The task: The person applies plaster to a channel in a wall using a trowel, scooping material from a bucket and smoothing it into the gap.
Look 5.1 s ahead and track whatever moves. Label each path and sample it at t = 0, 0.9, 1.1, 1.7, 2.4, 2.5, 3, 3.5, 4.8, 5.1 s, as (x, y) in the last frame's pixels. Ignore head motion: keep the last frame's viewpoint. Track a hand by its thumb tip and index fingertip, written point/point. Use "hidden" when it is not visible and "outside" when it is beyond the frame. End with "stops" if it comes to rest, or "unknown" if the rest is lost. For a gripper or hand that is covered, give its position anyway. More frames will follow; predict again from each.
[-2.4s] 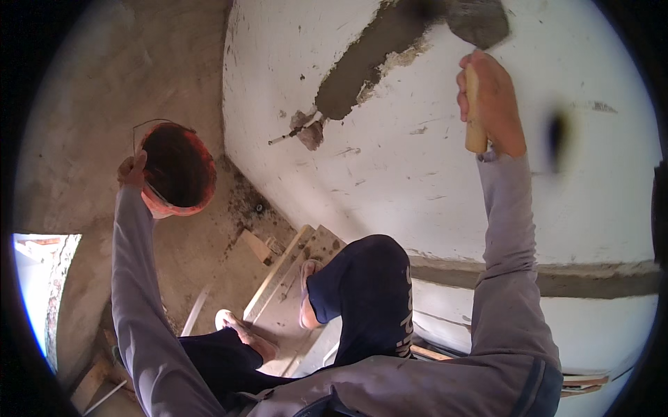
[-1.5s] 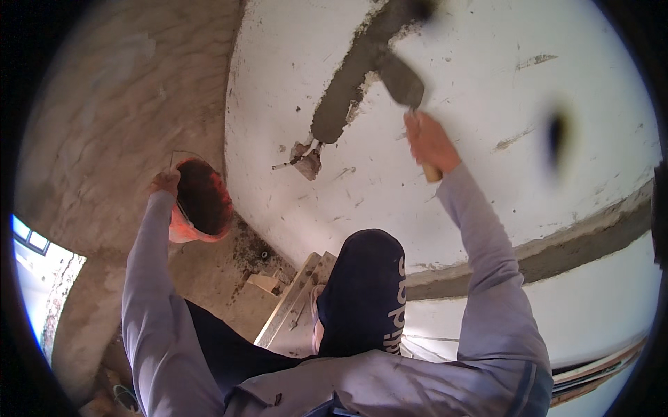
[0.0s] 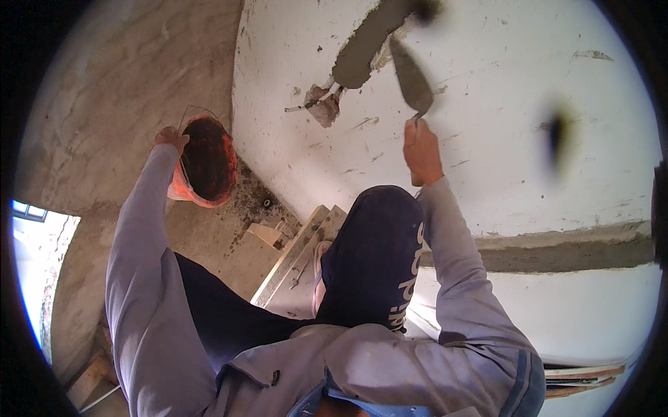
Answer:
metal trowel with wooden handle: (421, 106) (399, 122) (380, 136) (449, 68) (448, 25) (440, 33) (436, 48) (439, 48) (399, 55) (380, 75)
orange plaster bucket: (205, 162) (207, 153) (205, 159) (215, 152) (211, 154) (214, 153) (212, 152) (213, 150) (205, 154) (207, 151)
left hand: (186, 136)/(176, 134) (188, 127)/(177, 128) (185, 133)/(173, 127) (196, 127)/(184, 123) (190, 128)/(179, 127) (195, 130)/(184, 125) (193, 129)/(183, 126) (191, 128)/(181, 123) (183, 134)/(175, 134) (190, 138)/(181, 134)
right hand: (405, 126)/(409, 132) (386, 139)/(391, 141) (375, 149)/(383, 151) (443, 78)/(444, 96) (439, 34)/(437, 51) (425, 47)/(427, 59) (419, 55)/(423, 70) (425, 55)/(428, 69) (384, 65)/(390, 73) (368, 90)/(376, 96)

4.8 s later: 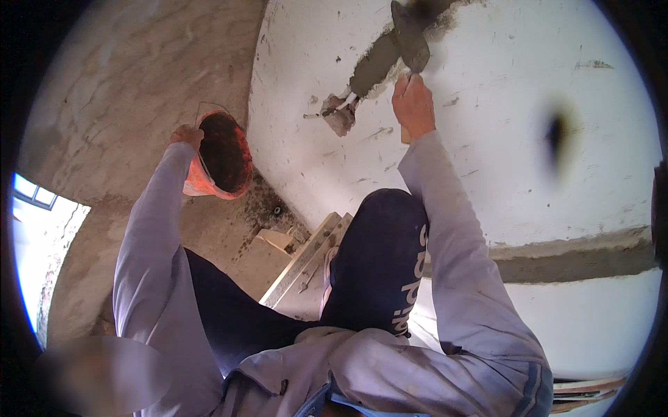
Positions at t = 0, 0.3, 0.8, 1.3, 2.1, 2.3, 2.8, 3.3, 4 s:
metal trowel with wooden handle: (414, 68) (396, 87) (370, 113) (385, 105) (423, 99) (467, 110) (369, 134) (396, 118) (468, 70)
orange plaster bucket: (220, 155) (223, 153) (218, 159) (215, 158) (226, 152) (235, 151) (218, 161) (219, 159) (228, 153)
left hand: (201, 135)/(192, 134) (207, 138)/(198, 134) (198, 144)/(190, 135) (194, 141)/(186, 134) (206, 133)/(197, 130) (215, 132)/(207, 130) (193, 144)/(186, 143) (198, 142)/(190, 141) (208, 137)/(200, 136)
right hand: (400, 77)/(406, 85) (384, 101)/(391, 107) (360, 126)/(370, 131) (371, 117)/(377, 124) (406, 108)/(407, 119) (443, 118)/(442, 129) (356, 155)/(361, 153) (382, 138)/(387, 129) (454, 87)/(453, 83)

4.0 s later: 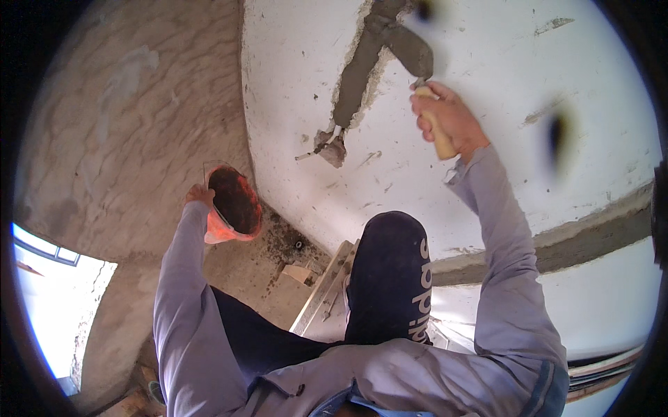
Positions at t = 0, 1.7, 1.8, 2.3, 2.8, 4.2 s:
metal trowel with wooden handle: (423, 76) (430, 73) (439, 54) (440, 52) (448, 6) hidden
orange plaster bucket: (232, 204) (200, 327) (187, 340) (208, 388) outside outside
left hand: (210, 193)/(203, 193) (155, 346)/(165, 370) (140, 360)/(152, 380) outside outside outside
right hand: (412, 99)/(413, 94) (422, 104)/(425, 100) (435, 81)/(437, 81) (446, 77)/(447, 78) (448, 25)/(449, 27) unknown

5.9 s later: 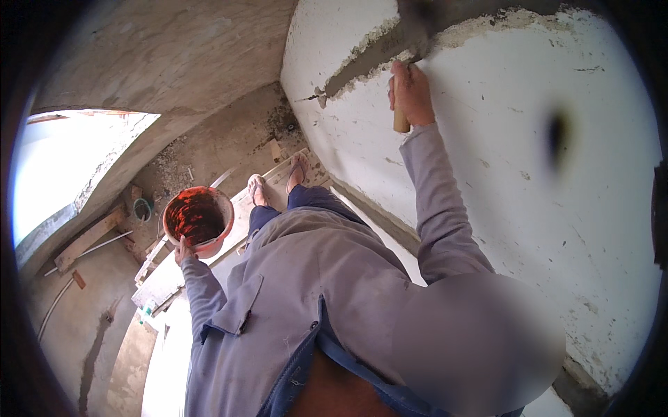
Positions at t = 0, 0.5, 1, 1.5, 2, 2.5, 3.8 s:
metal trowel with wooden handle: (414, 54) (403, 56) (394, 60) (386, 64) (374, 80) (396, 82) (386, 88)
left hand: (181, 233)/(184, 243) (183, 235)/(183, 241) (184, 242)/(184, 247) (186, 246)/(186, 250) (183, 247)/(186, 250) (183, 233)/(184, 237) (179, 226)/(178, 229)
right hand: (394, 67)/(393, 81) (384, 70)/(383, 83) (374, 76)/(377, 90) (369, 77)/(371, 92) (359, 91)/(362, 102) (375, 91)/(378, 101) (367, 97)/(373, 105)

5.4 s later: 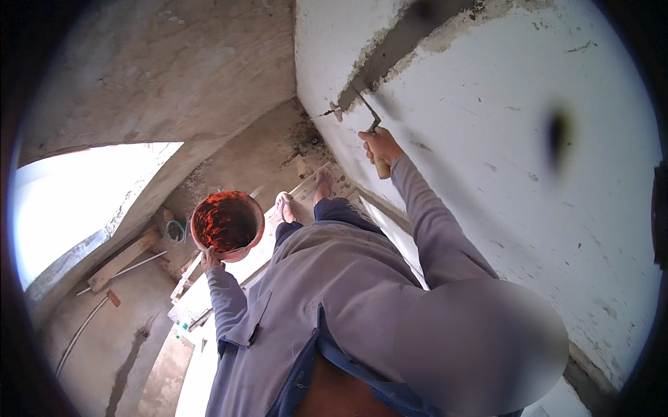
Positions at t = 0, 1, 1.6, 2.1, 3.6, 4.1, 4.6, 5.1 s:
metal trowel with wooden handle: (376, 121) (375, 131) (394, 126) (456, 111) (372, 162) (440, 108) (451, 137) (424, 98)
orange plaster bucket: (227, 225) (235, 218) (230, 220) (242, 201) (207, 183) (199, 236) (204, 225) (211, 212)
left hand: (210, 246)/(210, 247) (215, 238)/(214, 240) (211, 236)/(212, 240) (217, 217)/(220, 219) (169, 207)/(175, 199) (179, 248)/(181, 251) (184, 248)/(186, 249) (185, 225)/(192, 230)
right hand: (359, 134)/(366, 138) (363, 146)/(372, 149) (375, 138)/(383, 142) (417, 132)/(425, 136) (359, 180)/(367, 186) (410, 128)/(417, 133) (434, 154)/(429, 158) (408, 119)/(407, 128)

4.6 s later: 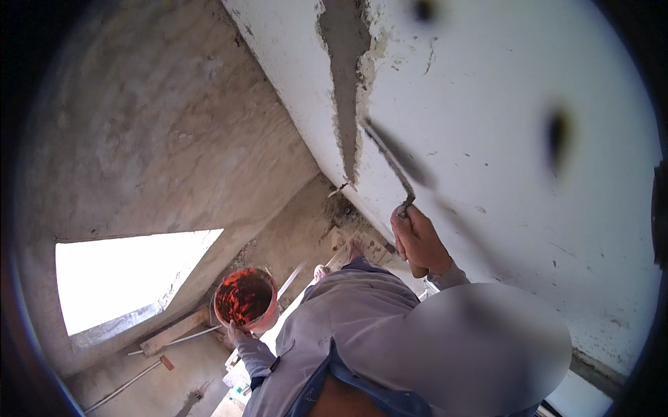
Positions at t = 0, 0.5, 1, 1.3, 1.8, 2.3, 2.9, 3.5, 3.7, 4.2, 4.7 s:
metal trowel with wooden handle: (408, 194) (375, 168) (375, 106) (398, 72) (367, 108) (361, 169) (359, 165) (384, 177) (391, 177) (384, 167) (377, 200)
orange plaster bucket: (245, 299) (250, 288) (270, 281) (269, 286) (266, 298) (284, 293) (306, 286) (300, 286) (296, 286) (308, 289) (303, 283)
left hand: (229, 318)/(231, 319) (228, 300)/(234, 304) (253, 291)/(258, 292) (252, 296)/(257, 299) (248, 312)/(253, 312) (273, 309)/(274, 310) (300, 302)/(302, 304) (298, 303)/(300, 305) (297, 303)/(299, 305) (306, 307)/(308, 309) (299, 300)/(301, 302)
right hand: (393, 216)/(395, 220) (363, 193)/(370, 199) (365, 148)/(371, 158) (383, 98)/(391, 118) (358, 129)/(365, 141) (356, 184)/(364, 191) (356, 180)/(363, 190) (376, 192)/(383, 200) (381, 198)/(386, 207) (381, 179)/(381, 191) (375, 211)/(375, 221)

